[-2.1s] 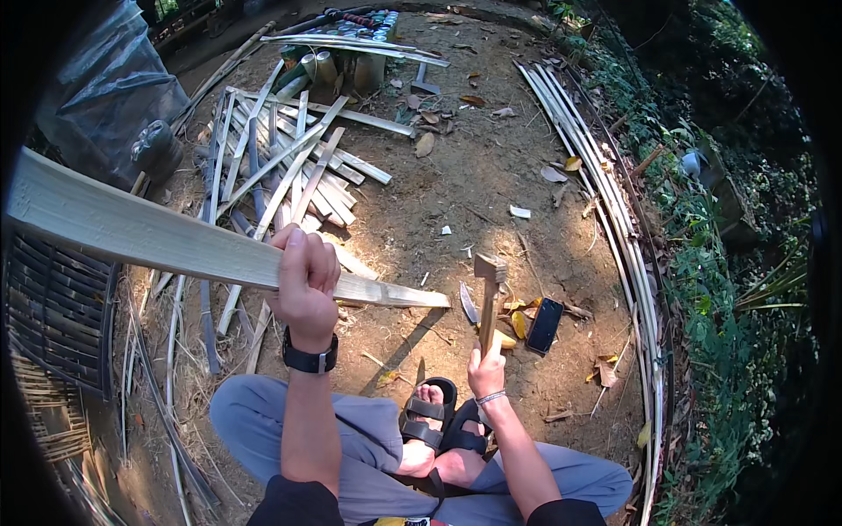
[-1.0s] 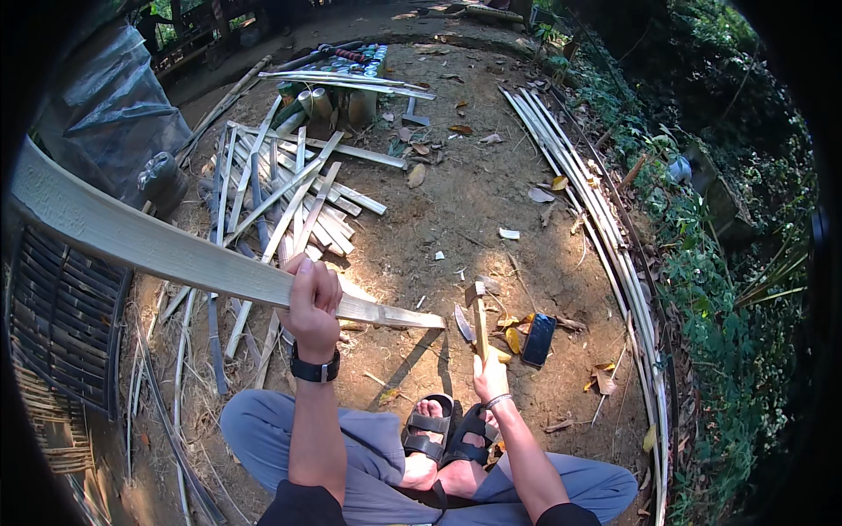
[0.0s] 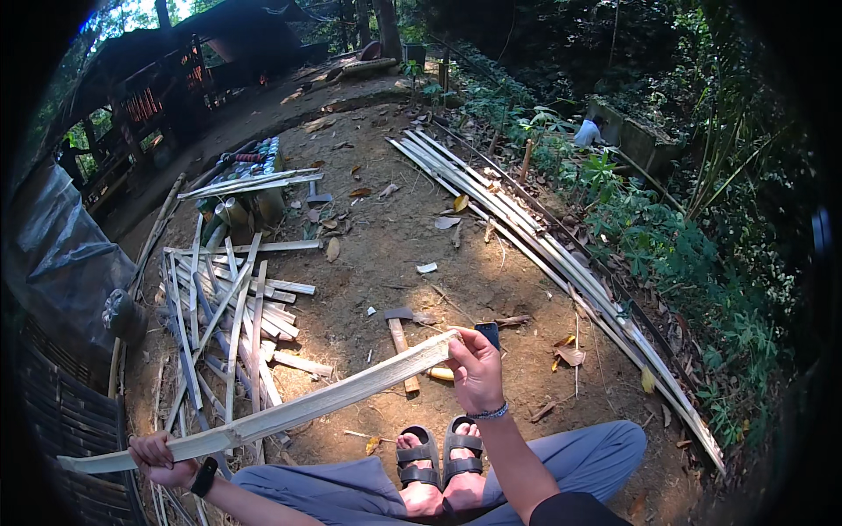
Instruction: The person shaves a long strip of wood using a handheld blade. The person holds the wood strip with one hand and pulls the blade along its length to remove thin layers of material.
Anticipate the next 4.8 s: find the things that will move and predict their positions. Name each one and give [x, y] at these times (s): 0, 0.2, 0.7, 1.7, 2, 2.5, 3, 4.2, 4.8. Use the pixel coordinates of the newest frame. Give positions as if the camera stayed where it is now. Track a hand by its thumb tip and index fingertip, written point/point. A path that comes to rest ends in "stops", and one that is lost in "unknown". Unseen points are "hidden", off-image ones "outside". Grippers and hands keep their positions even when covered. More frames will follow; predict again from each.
long pale bamboo strip: [243, 430] [226, 441] [298, 414] [337, 341] [361, 353] [332, 345] [324, 346] [288, 418] [287, 424]
yellow-handled knife: [434, 372] [434, 372] [434, 372] [434, 372] [434, 372] [430, 374] [444, 374] [346, 434] [329, 433]
left hand: [127, 446]/[144, 460] [122, 458]/[141, 471] [182, 379]/[199, 364] [356, 395]/[383, 396] [367, 400]/[387, 411] [310, 396]/[347, 386] [340, 387]/[331, 364] outside outside
right hand: [456, 342]/[453, 330] [451, 346]/[445, 337] [509, 437]/[511, 433] [395, 455]/[405, 440] [378, 464]/[384, 445] [442, 376]/[449, 361] [448, 383]/[459, 380] [380, 454]/[380, 435] [362, 452]/[368, 437]

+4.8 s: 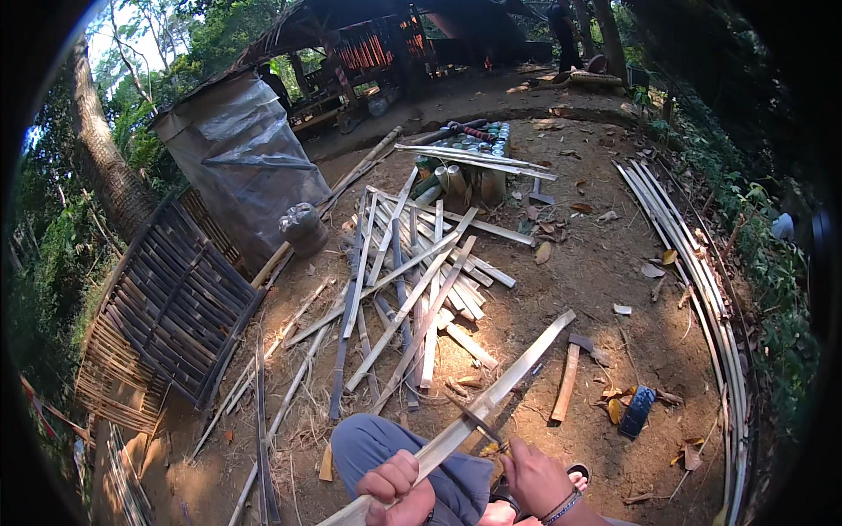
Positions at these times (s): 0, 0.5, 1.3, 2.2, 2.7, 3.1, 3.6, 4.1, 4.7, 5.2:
yellow-handled knife: [487, 430] [509, 413] [506, 405] [502, 412] [509, 407] [474, 431] [494, 417] [497, 412] [468, 433] [478, 427]
left hand: [377, 507]/[393, 500] [384, 517]/[395, 510] outside/[398, 516] [375, 522]/[385, 512] [369, 514]/[381, 508] [366, 509]/[379, 507] [366, 506]/[379, 504] [360, 505]/[374, 504] [365, 509]/[378, 507] [376, 523]/[384, 514]
right hand: [504, 461]/[517, 450] [515, 438]/[530, 429] [513, 429]/[529, 423] [502, 442]/[514, 437] [512, 431]/[526, 428] [481, 459]/[492, 452] [502, 447]/[509, 442] [506, 440]/[513, 433] [489, 464]/[493, 456] [499, 459]/[503, 448]

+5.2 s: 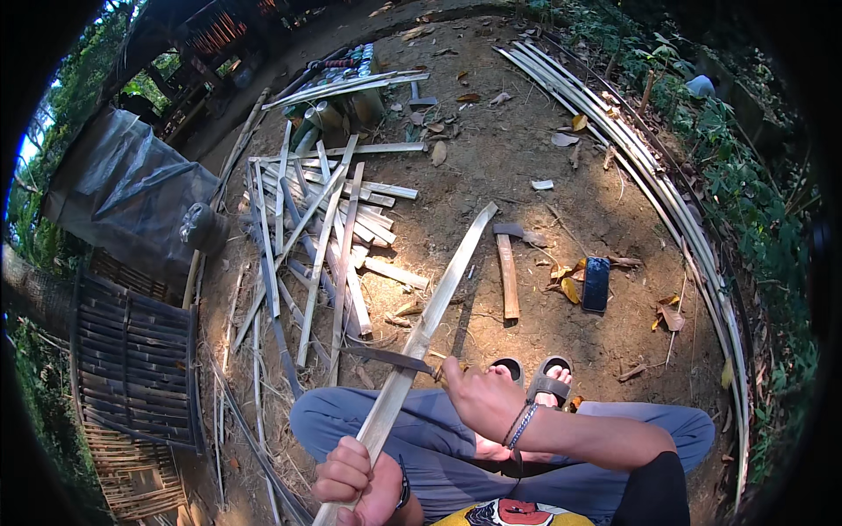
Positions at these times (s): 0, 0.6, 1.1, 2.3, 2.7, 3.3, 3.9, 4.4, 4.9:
long pale bamboo strip: [412, 352] [416, 340] [410, 349] [404, 343] [421, 332] [409, 340] [413, 336] [406, 359] [395, 356]
yellow-handled knife: [414, 364] [441, 321] [420, 340] [406, 341] [452, 301] [408, 340] [445, 306] [441, 334] [418, 356]
left hand: [343, 514]/[354, 497] [339, 510]/[349, 493] [342, 509]/[352, 493] [318, 501]/[332, 488] [326, 496]/[337, 484] [315, 508]/[328, 492] [312, 516]/[325, 497] outside [283, 515]/[307, 504]
right hand: [460, 385]/[461, 372] [479, 343]/[480, 333] [465, 352]/[468, 339] [449, 366]/[455, 348] [483, 314]/[484, 307] [454, 359]/[452, 345] [465, 352]/[465, 340] [468, 355]/[477, 342] [456, 371]/[459, 359]

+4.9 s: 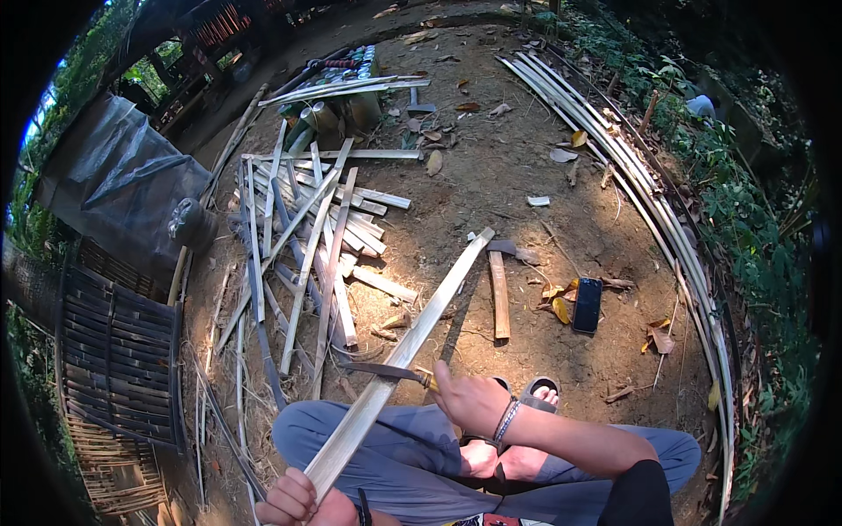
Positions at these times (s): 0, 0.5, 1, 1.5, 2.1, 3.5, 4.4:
long pale bamboo strip: [383, 381] [383, 377] [383, 374] [379, 384] [386, 373] [384, 378] [344, 424]
yellow-handled knife: [405, 373] [429, 344] [445, 317] [404, 371] [453, 313] [427, 343] [409, 364]
left hand: outside outside/[295, 525] outside outside outside/[290, 520] outside/[281, 484] outside
right hand: [443, 391]/[447, 379] [453, 370]/[468, 362] [467, 359]/[471, 353] [450, 389]/[450, 379] [482, 336]/[486, 327] [455, 369]/[460, 351] [446, 384]/[445, 363]

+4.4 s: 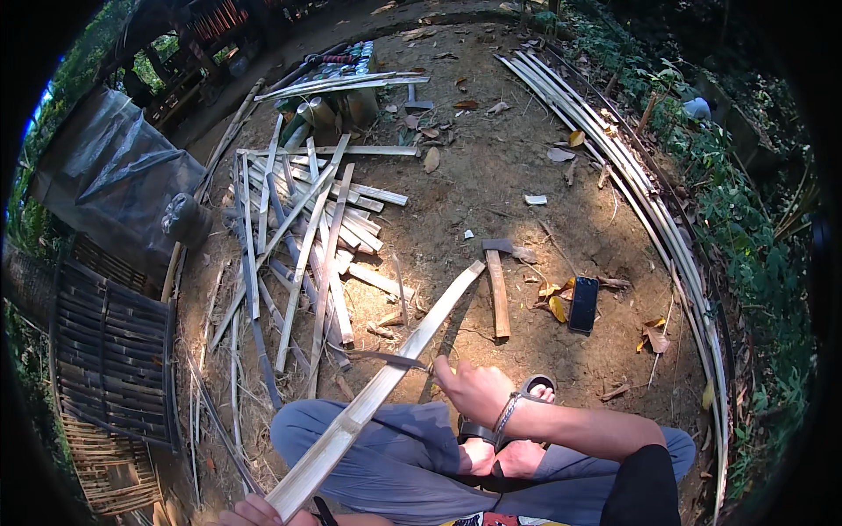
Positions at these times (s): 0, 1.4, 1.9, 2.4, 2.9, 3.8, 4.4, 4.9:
yellow-handled knife: [412, 363] [456, 317] [449, 318] [421, 338] [394, 365] [408, 349] [467, 297] [453, 308]
right hand: [449, 384]/[447, 363] [480, 334]/[484, 323] [477, 341]/[480, 332] [453, 351]/[456, 343] [440, 380]/[438, 369] [449, 358]/[449, 350] [486, 308]/[490, 303] [479, 324]/[482, 319]

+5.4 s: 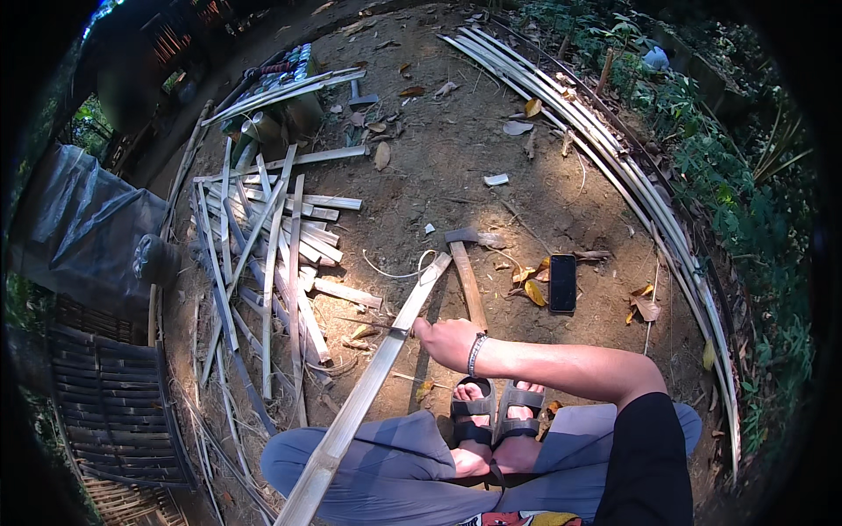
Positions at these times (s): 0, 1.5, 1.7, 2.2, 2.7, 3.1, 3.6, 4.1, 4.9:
long pale bamboo strip: [325, 459] [317, 455] [316, 455] [328, 462] [336, 462] stops
yellow-handled knife: [400, 330] [435, 334] [392, 396] [400, 372] [397, 384] [407, 373] [410, 364] [407, 368] [389, 382]
right hand: [429, 336]/[431, 331] [436, 362]/[449, 357] [409, 416]/[423, 405] [424, 392]/[440, 381] [419, 406]/[435, 393] [425, 394]/[442, 383] [429, 389]/[443, 377] [428, 386]/[443, 373] [420, 401]/[439, 386]

